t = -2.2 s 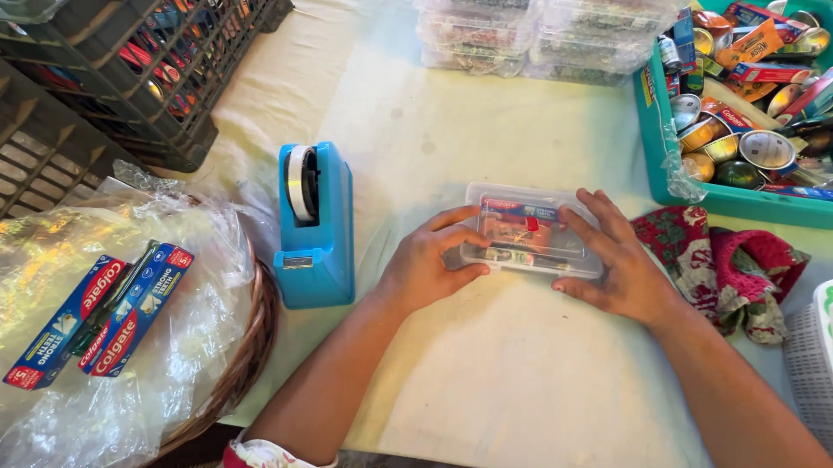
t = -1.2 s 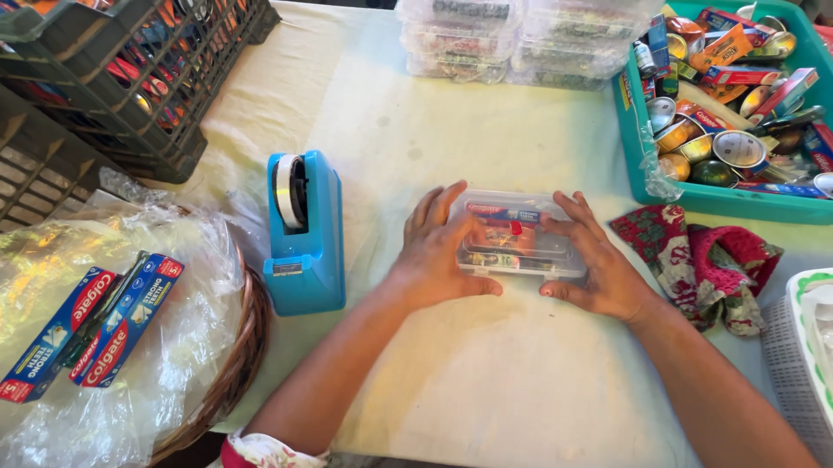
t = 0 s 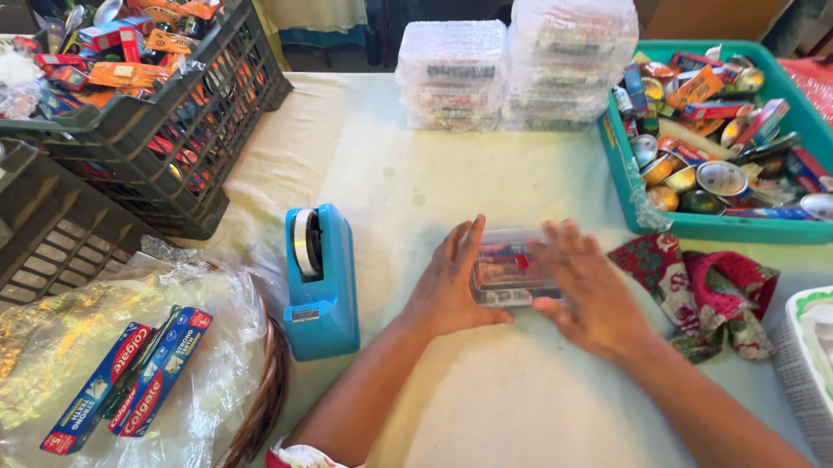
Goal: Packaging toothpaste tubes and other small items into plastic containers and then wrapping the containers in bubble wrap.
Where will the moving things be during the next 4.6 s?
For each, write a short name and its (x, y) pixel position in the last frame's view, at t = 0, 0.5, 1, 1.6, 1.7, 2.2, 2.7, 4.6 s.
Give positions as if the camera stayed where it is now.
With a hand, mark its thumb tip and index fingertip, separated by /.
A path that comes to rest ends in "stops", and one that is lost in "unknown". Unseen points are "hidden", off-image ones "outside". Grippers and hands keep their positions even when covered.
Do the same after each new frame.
clear plastic container of toiletries: (523, 268) (518, 268) (528, 270) (509, 274) (529, 273) (517, 267) (527, 272) (518, 292)
red and green floral cloth: (699, 292) (699, 292) (604, 264) (532, 255) (523, 288) (518, 236) (555, 276) hidden
left hand: (509, 323)/(484, 220) (516, 321)/(466, 220) (511, 328)/(462, 217) (509, 323)/(452, 211) (506, 323)/(457, 214) (509, 321)/(464, 215) (509, 323)/(476, 227) (25, 43)/(18, 59)
right hand: (531, 307)/(532, 245) (546, 270)/(552, 224) (612, 278)/(605, 245) (539, 261)/(536, 225) (509, 291)/(499, 252) (536, 240)/(535, 217) (587, 311)/(585, 265) (503, 257)/(499, 232)

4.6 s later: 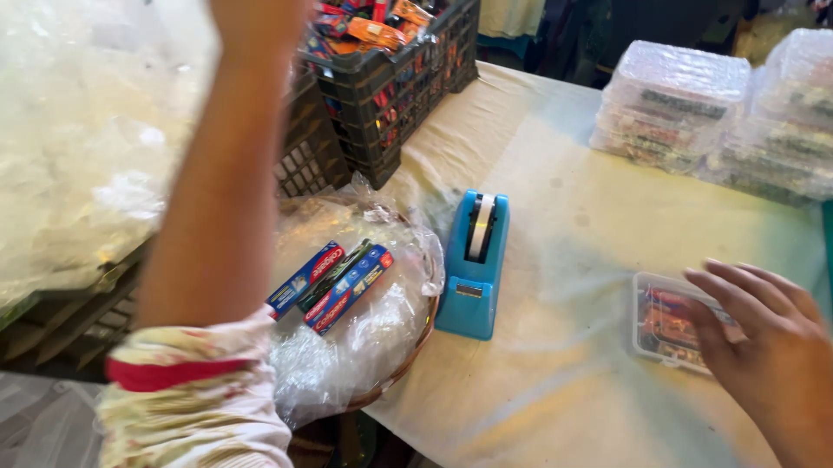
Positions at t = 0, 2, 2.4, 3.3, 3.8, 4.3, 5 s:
crumpled strip of bubble wrap: hidden hidden (557, 91) (212, 59) (229, 124) hidden hidden
left hand: outside/(330, 7) (278, 55)/(242, 18) (540, 83)/(532, 85) (133, 28)/(149, 44) (234, 142)/(218, 152) (246, 66)/(227, 77) (727, 250)/(720, 228)

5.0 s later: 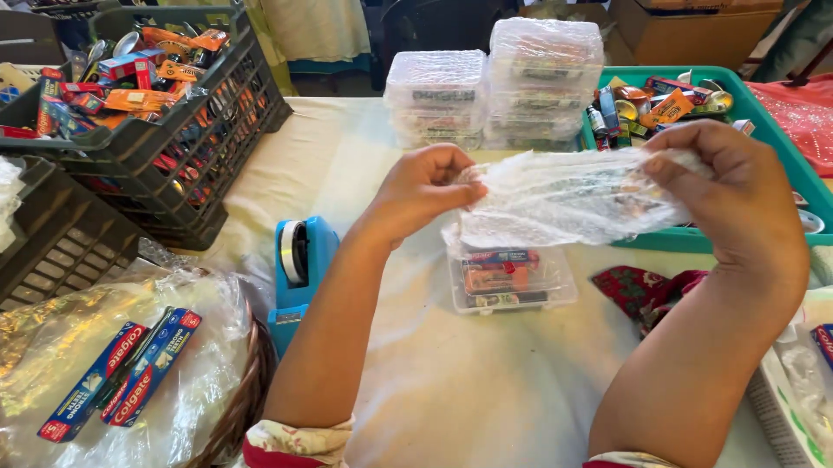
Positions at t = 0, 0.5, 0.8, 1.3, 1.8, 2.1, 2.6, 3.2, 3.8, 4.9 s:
clear plastic container of toiletries: (512, 274) (512, 274) (512, 274) (512, 274) (512, 274) (512, 274) (524, 269) (564, 252) (519, 294) (527, 296)
clear bubble wrap sheet: (573, 198) (509, 145) (510, 161) (507, 205) (533, 155) (450, 205) (422, 284) (488, 289) (487, 305) (462, 322)
left hand: (485, 201)/(482, 185) (510, 200)/(519, 180) (487, 195)/(499, 172) (456, 160)/(469, 169) (445, 166)/(438, 158) (456, 289)/(446, 275) (457, 368)/(453, 350) (525, 378)/(541, 364) (464, 391)/(485, 370) (438, 294)/(413, 281)
right hand: (651, 167)/(655, 149) (553, 199)/(540, 144) (550, 190)/(546, 173) (603, 147)/(604, 134) (644, 110)/(652, 108) (560, 235)/(560, 164) (556, 318)/(530, 226) (599, 325)/(594, 200) (528, 325)/(499, 248) (441, 261)/(432, 241)

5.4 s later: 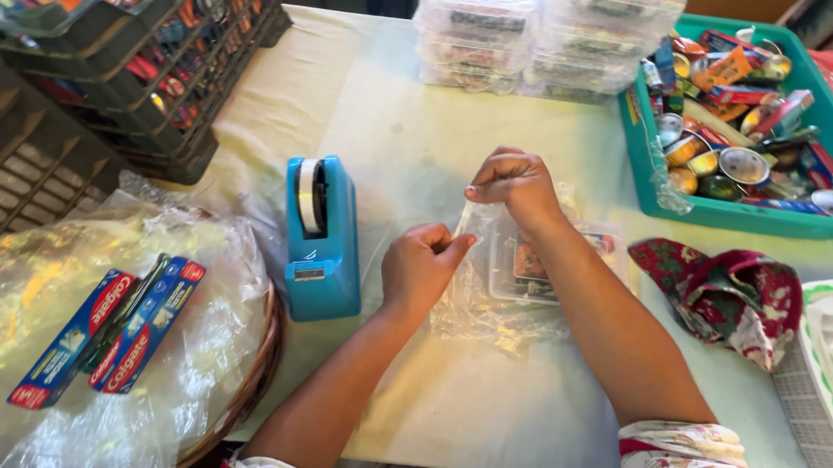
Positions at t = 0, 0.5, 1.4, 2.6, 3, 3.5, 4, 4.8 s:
left hand: (474, 242)/(447, 258) (458, 235)/(450, 229) (464, 245)/(452, 250) (452, 238)/(441, 244) (464, 236)/(441, 220) (440, 231)/(434, 214) (456, 251)/(458, 227) (475, 267)/(460, 220)
right hand: (468, 201)/(475, 192) (467, 242)/(444, 208) (465, 186)/(470, 182) (460, 200)/(461, 189) (468, 201)/(452, 186) (456, 215)/(446, 213) (504, 174)/(510, 160) (546, 267)/(533, 178)

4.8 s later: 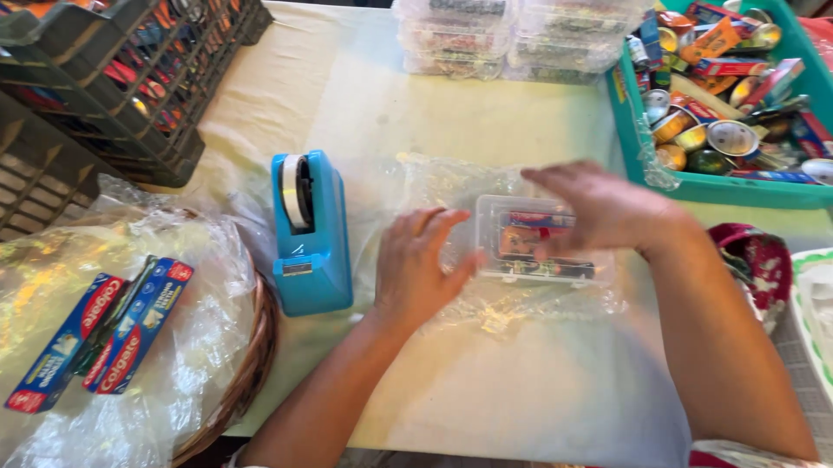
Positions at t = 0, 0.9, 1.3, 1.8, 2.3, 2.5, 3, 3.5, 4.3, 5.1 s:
clear plastic container of toiletries: (541, 241) (512, 257) (525, 249) (518, 232) stops
clear bubble wrap sheet: (501, 244) (501, 244) (501, 244) (490, 243) (521, 229) (520, 226) (500, 232) (492, 235) (507, 233) (510, 234)
left hand: (469, 256)/(452, 210) (483, 264)/(457, 227) (483, 317)/(441, 198) (499, 350)/(503, 280) (481, 276)/(483, 267) (482, 247)/(484, 239) (476, 243)/(478, 231) (477, 268)/(477, 223) (469, 218)/(469, 196) (468, 214)/(469, 197)
right hand: (540, 253)/(523, 164) (535, 211)/(506, 215) (529, 208)/(511, 203) (555, 290)/(562, 264) (606, 265)/(598, 257) (599, 230)/(595, 226) (509, 234)/(518, 183) (499, 217)/(531, 196) (495, 239)/(506, 189) (516, 193)/(509, 189)

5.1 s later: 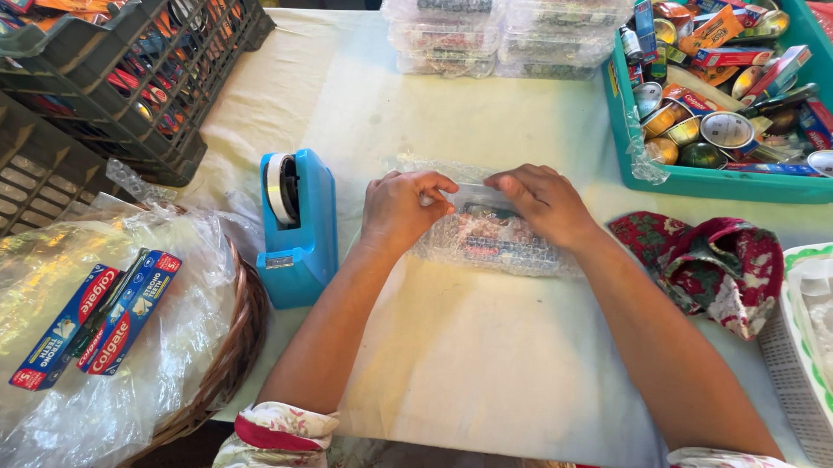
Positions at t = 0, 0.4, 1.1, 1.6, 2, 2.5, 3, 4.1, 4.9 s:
clear bubble wrap sheet: (488, 227) (493, 232) (496, 233) (496, 232) (498, 232) (492, 234) (493, 234) (502, 241) (498, 239)
left hand: (452, 210)/(452, 192) (458, 198)/(464, 173) (490, 178)/(487, 178) (493, 156)/(467, 159) (494, 189)/(483, 180) (486, 181)/(496, 153) (481, 199)/(497, 147) (527, 295)/(493, 182) (523, 282)/(496, 197)
right hand: (499, 188)/(494, 184) (497, 227)/(489, 186) (498, 233)/(543, 137) (500, 234)/(546, 140) (500, 234)/(540, 143) (499, 235)/(540, 145) (495, 233)/(545, 146) (530, 197)/(522, 184) (521, 174)/(524, 170)

